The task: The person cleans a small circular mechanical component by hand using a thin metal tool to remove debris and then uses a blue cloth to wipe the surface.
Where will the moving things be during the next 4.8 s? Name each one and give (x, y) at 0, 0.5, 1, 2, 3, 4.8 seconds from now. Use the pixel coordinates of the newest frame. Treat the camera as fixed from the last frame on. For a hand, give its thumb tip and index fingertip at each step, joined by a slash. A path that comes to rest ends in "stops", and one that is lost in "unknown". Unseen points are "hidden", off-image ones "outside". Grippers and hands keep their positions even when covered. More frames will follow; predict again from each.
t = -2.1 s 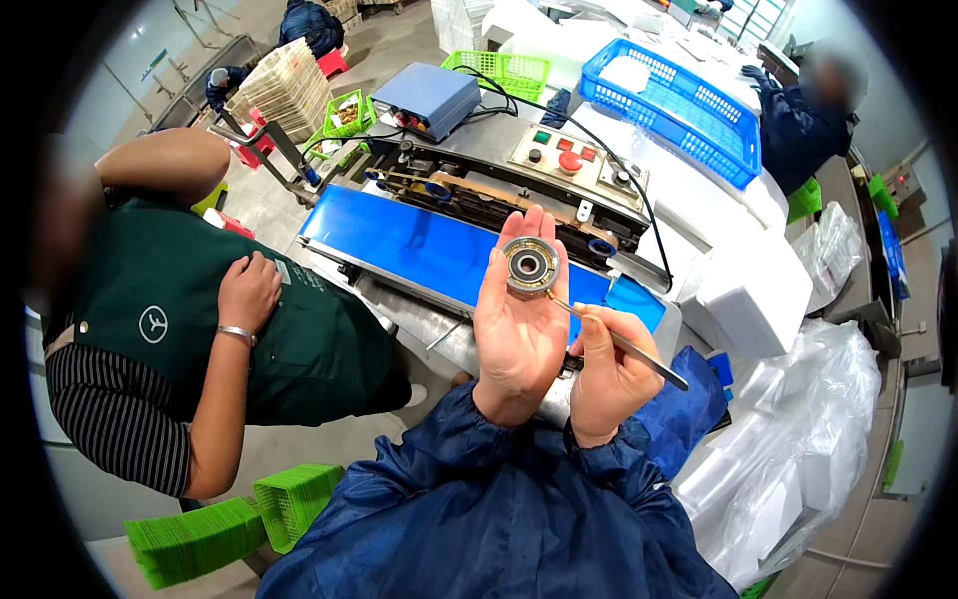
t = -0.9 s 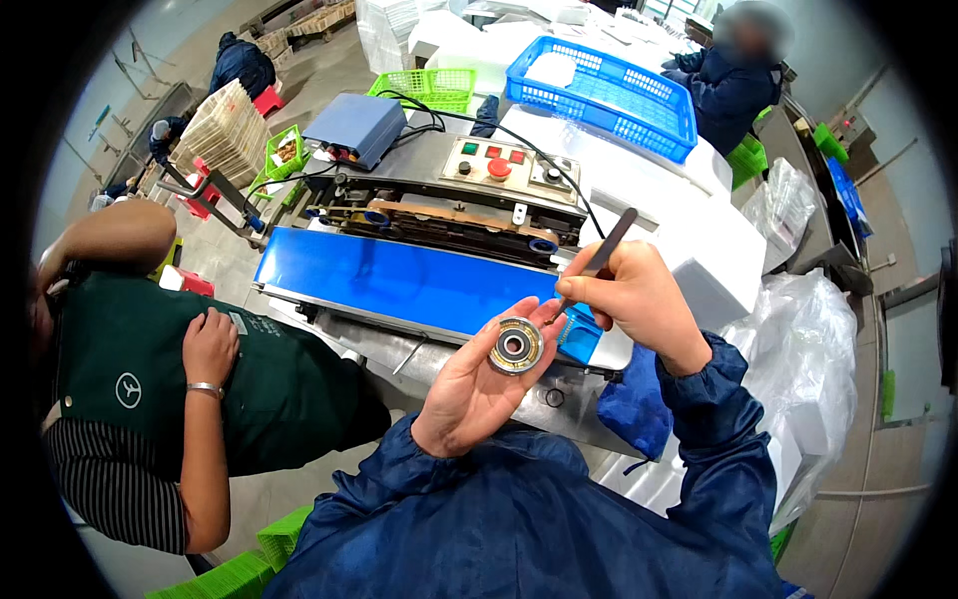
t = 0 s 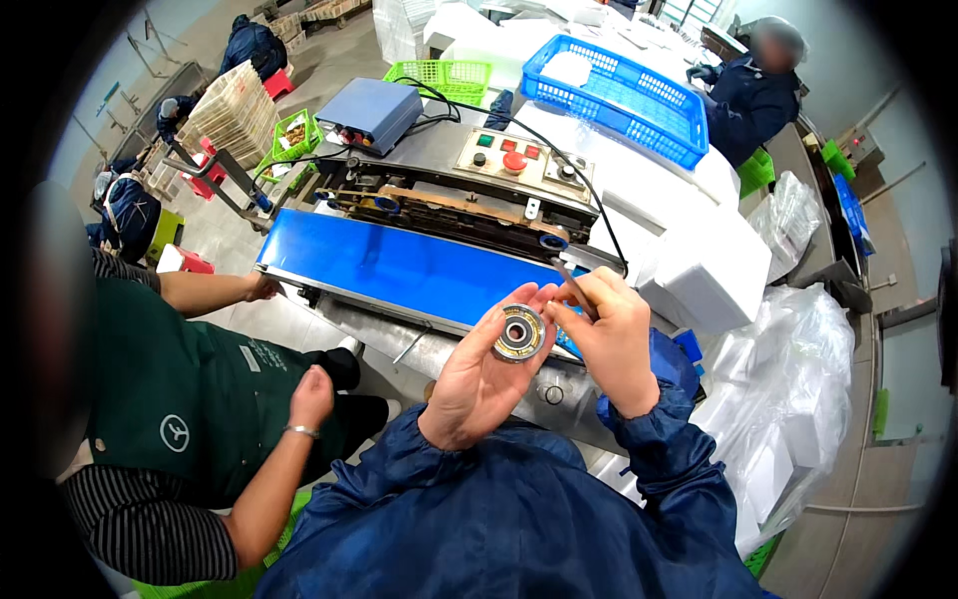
round metal wheel with brass inserts: (516, 332) (518, 328) (491, 306) (498, 306) (509, 313) (508, 323)
metal tweezers: (576, 294) (572, 292) (553, 360) (540, 344) (556, 344) (549, 343)
left hand: (495, 307)/(529, 287) (489, 300)/(529, 287) (451, 289)/(492, 258) (458, 291)/(495, 257) (468, 296)/(508, 266) (470, 306)/(509, 275)
right hand: (558, 306)/(560, 293) (566, 308)/(566, 299) (523, 351)/(538, 352) (520, 339)/(533, 335) (528, 351)/(548, 337) (514, 352)/(545, 315)

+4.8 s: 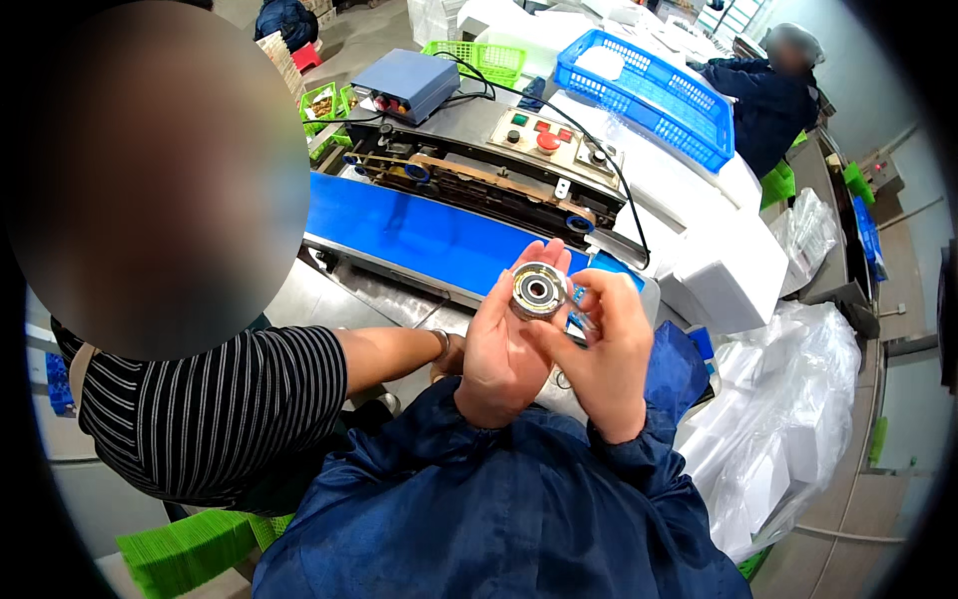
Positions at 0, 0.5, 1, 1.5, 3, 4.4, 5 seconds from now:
round metal wheel with brass inserts: (537, 291) (546, 298) (550, 306) (554, 290) (575, 232) (569, 245) (570, 245)
metal tweezers: (579, 311) (609, 307) (586, 309) (600, 278) (638, 213) (638, 223) (638, 223)
left hand: (501, 270)/(541, 244) (512, 269)/(564, 257) (518, 275)/(571, 275) (510, 257)/(569, 261) (517, 232)/(560, 201) (524, 253)/(552, 203) unknown
right hand: (543, 319)/(578, 282) (571, 332)/(581, 268) (560, 339)/(557, 259) (566, 323)/(559, 236) (599, 264)/(572, 177) (600, 286)/(564, 177) (600, 281)/(566, 180)

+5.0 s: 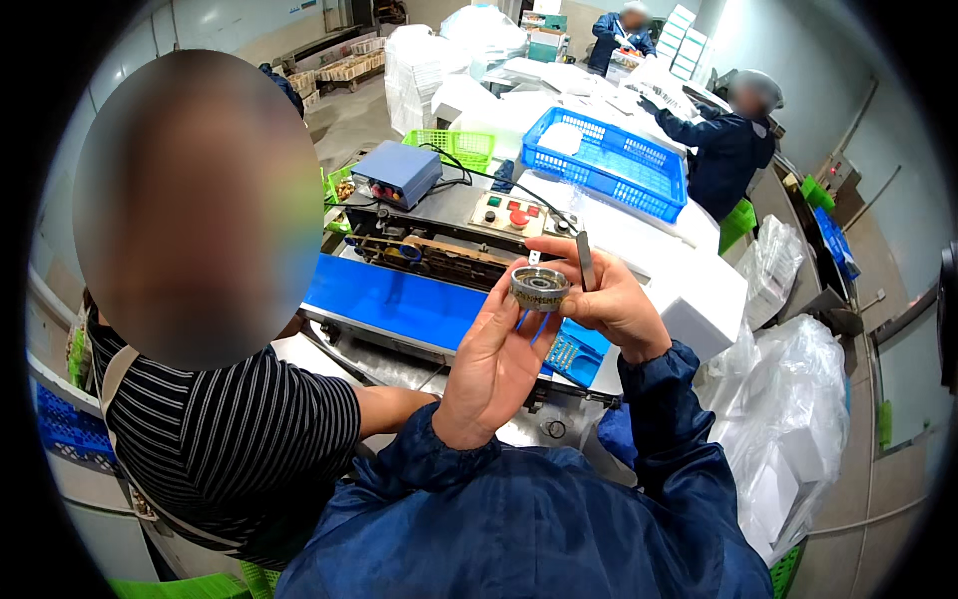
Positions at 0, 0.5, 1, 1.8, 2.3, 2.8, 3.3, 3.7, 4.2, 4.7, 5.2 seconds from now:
round metal wheel with brass inserts: (539, 288) (544, 288) (537, 291) (531, 300) (527, 305) (523, 305) (527, 304) (523, 301) (525, 299) (533, 299) (533, 298)
metal tweezers: (585, 264) (590, 265) (583, 266) (579, 275) (573, 283) (571, 285) (571, 283) (568, 280) (567, 282) (573, 284) (576, 284)
right hand: (562, 307)/(531, 243) (568, 310)/(536, 241) (559, 313)/(529, 245) (554, 326)/(524, 252) (549, 329)/(524, 256) (546, 330)/(520, 260) (546, 328)/(522, 257) (546, 324)/(521, 254) (541, 320)/(526, 253) (547, 318)/(538, 246) (545, 319)/(538, 247)

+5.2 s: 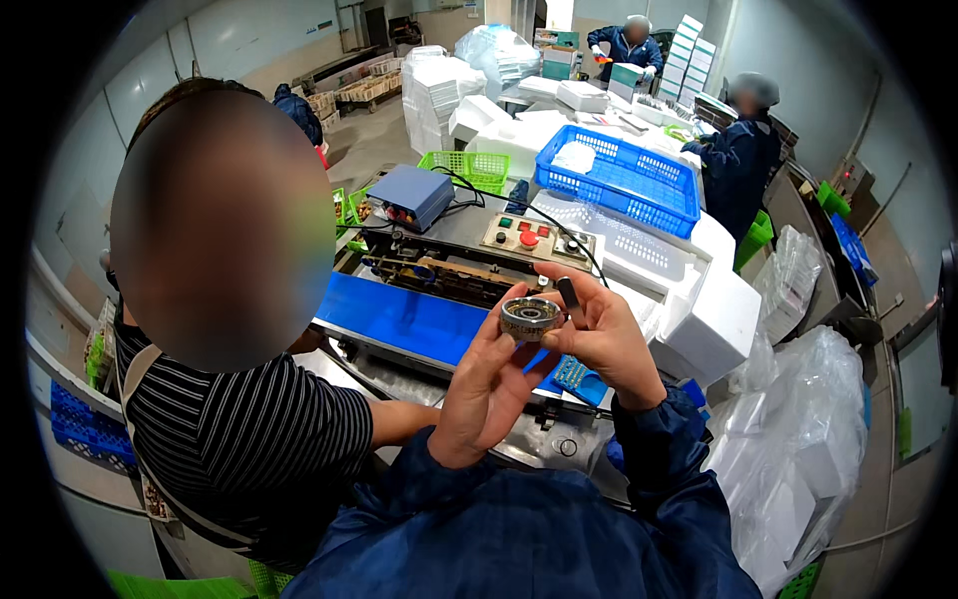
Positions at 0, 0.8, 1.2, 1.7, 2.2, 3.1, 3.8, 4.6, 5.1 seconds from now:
round metal wheel with brass inserts: (530, 317) (515, 353) (502, 354) (493, 354) (500, 360) (500, 374) (510, 368) (520, 362) (550, 374)
metal tweezers: (572, 302) (550, 345) (654, 291) (619, 333) (621, 322) (593, 407) (587, 440) (628, 327) (625, 340)
left hand: (501, 327)/(521, 289) (486, 321)/(528, 305) (465, 323)/(501, 310) (455, 324)/(484, 315) (462, 321)/(492, 319) (460, 325)/(524, 304) unknown
right hand: (540, 338)/(536, 268) (530, 379)/(520, 308) (626, 298)/(602, 279) (648, 312)/(589, 324) (615, 322)/(589, 317) (538, 389)/(551, 369) (549, 406)/(553, 395) (602, 342)/(605, 320) (591, 367)/(595, 351)

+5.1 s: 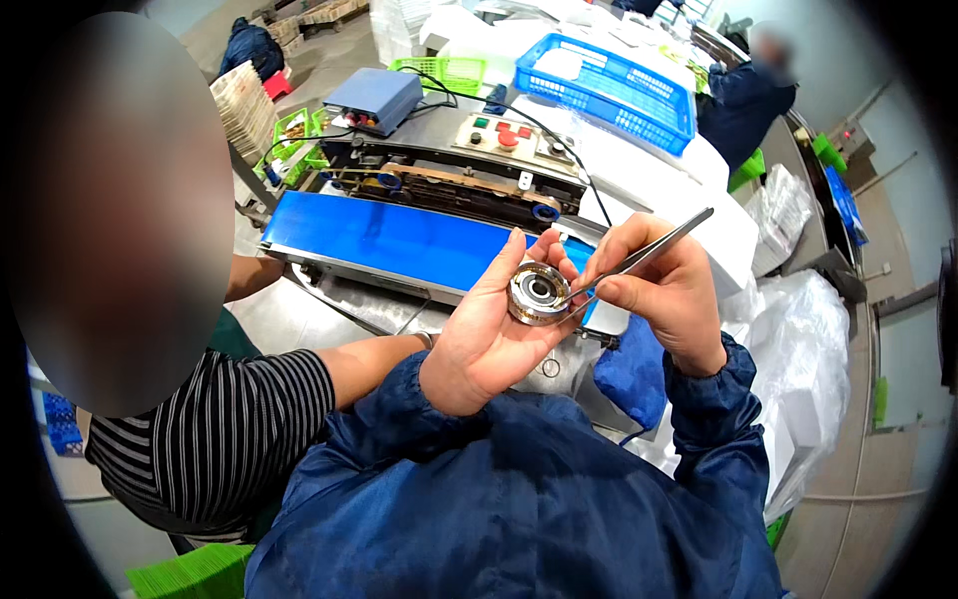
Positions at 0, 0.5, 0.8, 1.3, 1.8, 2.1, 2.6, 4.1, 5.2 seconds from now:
round metal wheel with brass inserts: (539, 294) (568, 318) (566, 322) (562, 324) (559, 324) (559, 322) (559, 325) (533, 331) (548, 338)
metal tweezers: (638, 258) (658, 297) (652, 306) (644, 302) (641, 300) (642, 298) (646, 301) (632, 383) (636, 386)
left hand: (510, 232)/(551, 237) (549, 252)/(601, 261) (551, 260)/(603, 269) (545, 264)/(599, 270) (538, 261)/(595, 269) (534, 261)/(594, 268) (534, 262)/(593, 270) (501, 263)/(570, 271) (522, 273)/(583, 278)
right hand: (594, 289)/(599, 269) (609, 330)/(619, 315) (600, 342)/(614, 321) (592, 343)/(606, 321) (589, 340)/(602, 316) (590, 338)/(605, 314) (593, 340)/(607, 317) (565, 392)/(590, 365) (573, 396)/(594, 369)

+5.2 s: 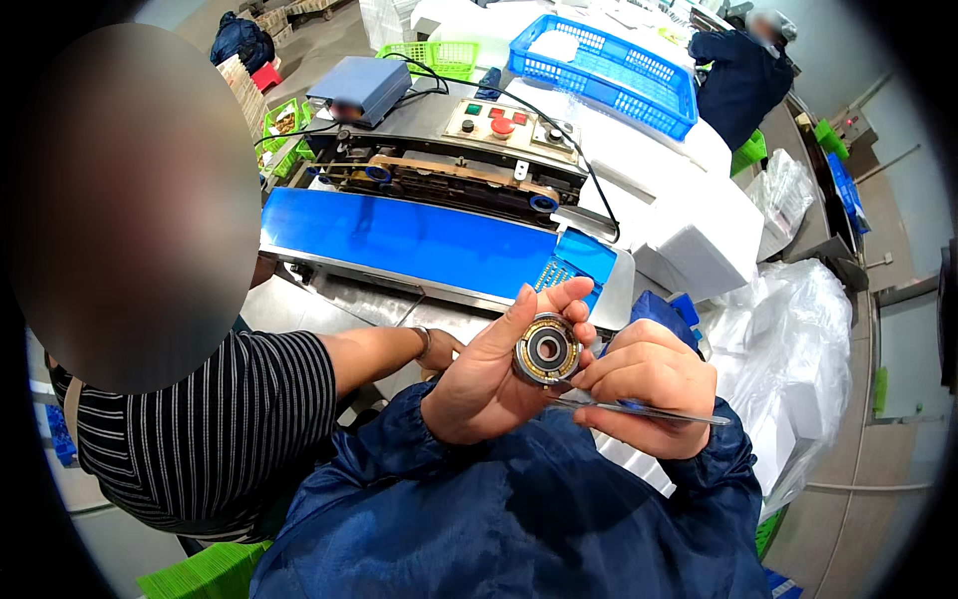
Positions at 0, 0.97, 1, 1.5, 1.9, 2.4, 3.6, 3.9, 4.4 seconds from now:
round metal wheel with brass inserts: (546, 350) (494, 273) (491, 272) (455, 264) (448, 270) (450, 269) (507, 292) (515, 290) (517, 284)
metal tweezers: (641, 409) (607, 391) (606, 390) (611, 331) (538, 323) (531, 313) (641, 294) (630, 303) (624, 301)
left hand: (518, 281)/(585, 284) (437, 216)/(495, 195) (433, 216)/(490, 193) (387, 222)/(441, 185) (373, 235)/(424, 196) (380, 237)/(428, 197) (456, 239)/(521, 211) (455, 236)/(527, 214) (459, 228)/(532, 208)
right hand: (573, 417)/(596, 392) (542, 371)/(575, 355) (540, 368)/(572, 351) (549, 314)/(562, 306) (484, 310)/(497, 297) (487, 299)/(495, 289) (609, 331)/(592, 297) (579, 346)/(578, 303) (572, 339)/(570, 297)

